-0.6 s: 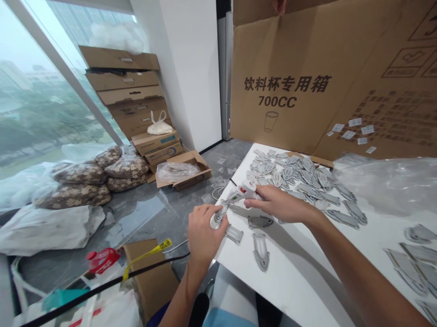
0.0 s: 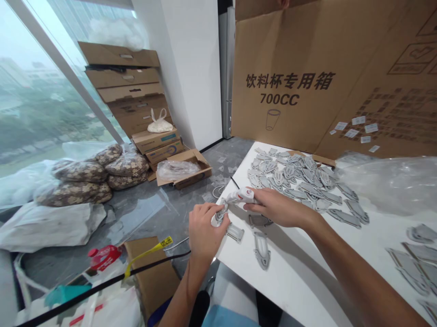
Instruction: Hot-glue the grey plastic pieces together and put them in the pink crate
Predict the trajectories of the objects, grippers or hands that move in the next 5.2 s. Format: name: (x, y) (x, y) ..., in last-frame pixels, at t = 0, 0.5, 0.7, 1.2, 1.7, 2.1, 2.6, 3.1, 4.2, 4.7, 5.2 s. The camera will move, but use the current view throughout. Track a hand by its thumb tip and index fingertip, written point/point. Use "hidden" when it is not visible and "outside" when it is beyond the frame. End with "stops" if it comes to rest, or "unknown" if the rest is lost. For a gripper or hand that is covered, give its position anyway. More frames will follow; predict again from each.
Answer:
white hot glue gun: (242, 196) (242, 198) (242, 197) (242, 196) (242, 196) (242, 197) (242, 196) (247, 190) (288, 143) (267, 154) (242, 190)
grey fish-shaped plastic piece: (220, 215) (219, 216) (219, 216) (220, 216) (220, 215) (219, 216) (220, 216) (219, 216) (247, 184) stops
grey fish-shaped plastic piece: (234, 233) (234, 233) (234, 233) (234, 233) (234, 233) (234, 233) (234, 233) (234, 233) (233, 228) (226, 215) (224, 216)
left hand: (224, 214)/(225, 208) (224, 214)/(225, 208) (224, 214)/(226, 209) (224, 214)/(226, 209) (224, 214)/(225, 209) (224, 214)/(226, 208) (224, 214)/(226, 208) (224, 213)/(225, 208) (242, 234)/(236, 221) (229, 222)/(236, 212) (227, 216)/(228, 211)
right hand: (245, 205)/(251, 207) (245, 207)/(253, 211) (246, 208)/(252, 210) (244, 205)/(254, 208) (245, 205)/(254, 209) (245, 207)/(253, 209) (247, 205)/(258, 210) (248, 195)/(259, 203) (276, 147)/(276, 165) (260, 160)/(262, 171) (246, 198)/(254, 204)

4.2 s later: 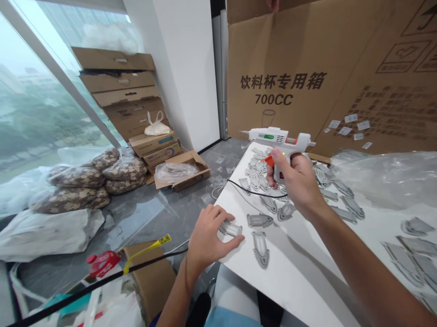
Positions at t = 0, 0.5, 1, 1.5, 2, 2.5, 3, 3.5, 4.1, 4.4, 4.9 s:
white hot glue gun: (281, 143) (262, 154) (239, 191) (239, 195) (239, 198) (239, 198) (239, 195) (252, 176) (252, 166) (246, 180) (238, 191)
grey fish-shaped plastic piece: (231, 229) (223, 216) (222, 217) (222, 216) (222, 216) (222, 215) (222, 214) (220, 213) (226, 212) (224, 214) (222, 215)
left hand: (240, 234)/(235, 222) (227, 223)/(234, 213) (225, 217)/(226, 212) (225, 217)/(225, 214) (226, 217)/(225, 215) (225, 217)/(225, 215) (225, 216)/(225, 214) (226, 217)/(224, 217) (227, 217)/(221, 200) (226, 217)/(226, 211) (226, 216)/(225, 212)
right hand: (270, 147)/(271, 164) (254, 161)/(258, 171) (243, 198)/(251, 204) (244, 202)/(250, 205) (245, 206)/(253, 211) (246, 207)/(255, 213) (245, 203)/(258, 210) (249, 182)/(260, 192) (250, 175)/(257, 184) (247, 187)/(255, 196) (241, 197)/(249, 207)

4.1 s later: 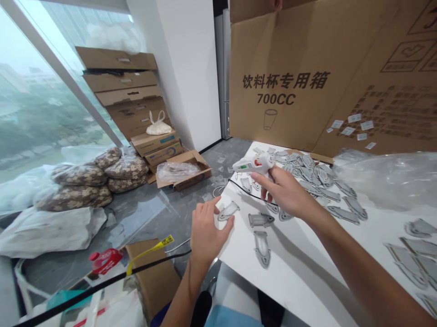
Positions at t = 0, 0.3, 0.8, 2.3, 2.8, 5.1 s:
white hot glue gun: (255, 165) (248, 180) (240, 191) (242, 195) (243, 195) (286, 121)
left hand: (229, 217)/(222, 199) (228, 216)/(227, 210) stops
right hand: (252, 174)/(259, 183) (250, 187)/(257, 195) (243, 197)/(251, 206) (248, 205)/(256, 210) (249, 204)/(260, 208) (285, 140)/(276, 141)

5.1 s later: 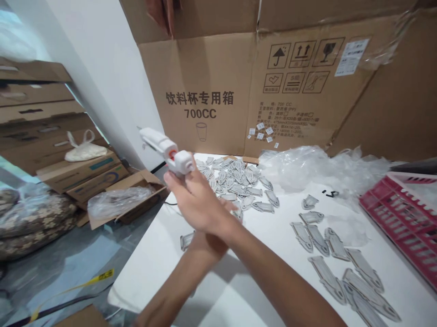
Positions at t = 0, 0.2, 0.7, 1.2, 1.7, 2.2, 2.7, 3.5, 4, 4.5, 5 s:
white hot glue gun: (167, 152) (188, 140) (177, 155) (168, 187) (167, 223) (168, 226) (168, 227) (171, 222) (188, 197) (187, 173) (170, 195)
grey fish-shaped plastic piece: (188, 241) (188, 241) (188, 241) (163, 240) (160, 244) (160, 246) (161, 245) (157, 245) (156, 244) (163, 249) (162, 242)
right hand: (164, 172)/(166, 171) (175, 157)/(177, 157) (161, 167)/(171, 169) (163, 198)/(180, 207) (172, 230)/(189, 230) (176, 236)/(186, 235) (175, 239)/(187, 238) (176, 230)/(192, 233) (186, 208)/(195, 213) (179, 182)/(188, 196) (168, 204)/(186, 211)

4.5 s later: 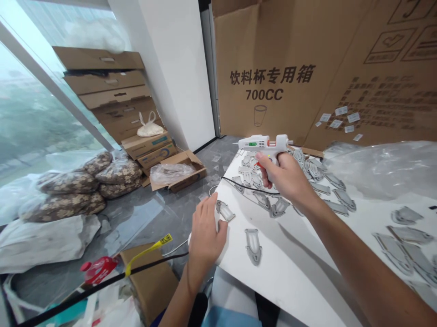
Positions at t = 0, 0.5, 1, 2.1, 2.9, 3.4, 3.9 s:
white hot glue gun: (266, 146) (245, 165) (236, 188) (238, 191) (239, 194) (240, 192) (244, 185)
left hand: (218, 219)/(220, 197) (225, 217)/(223, 203) (226, 216)/(225, 205) stops
right hand: (256, 154)/(263, 170) (244, 173)/(259, 183) (240, 196)/(245, 199) (243, 197)/(244, 199) (244, 203)/(260, 202) (245, 202)/(257, 203) (246, 193)/(259, 199)

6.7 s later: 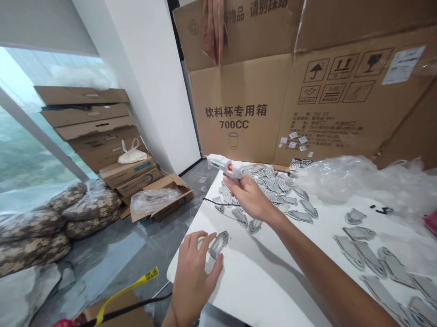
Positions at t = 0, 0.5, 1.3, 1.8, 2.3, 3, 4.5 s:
white hot glue gun: (227, 168) (216, 199) (216, 216) (218, 219) (217, 221) (219, 213) (220, 208)
grey fish-shaped plastic piece: (218, 244) (209, 236) (207, 236) (208, 237) stops
left hand: (215, 253)/(218, 238) (208, 247)/(209, 236) stops
right hand: (224, 176)/(225, 181) (219, 206)/(227, 208) (222, 224)/(228, 226) (224, 227)/(231, 229) (224, 229)/(232, 230) (223, 221)/(235, 224) (221, 217)/(236, 218)

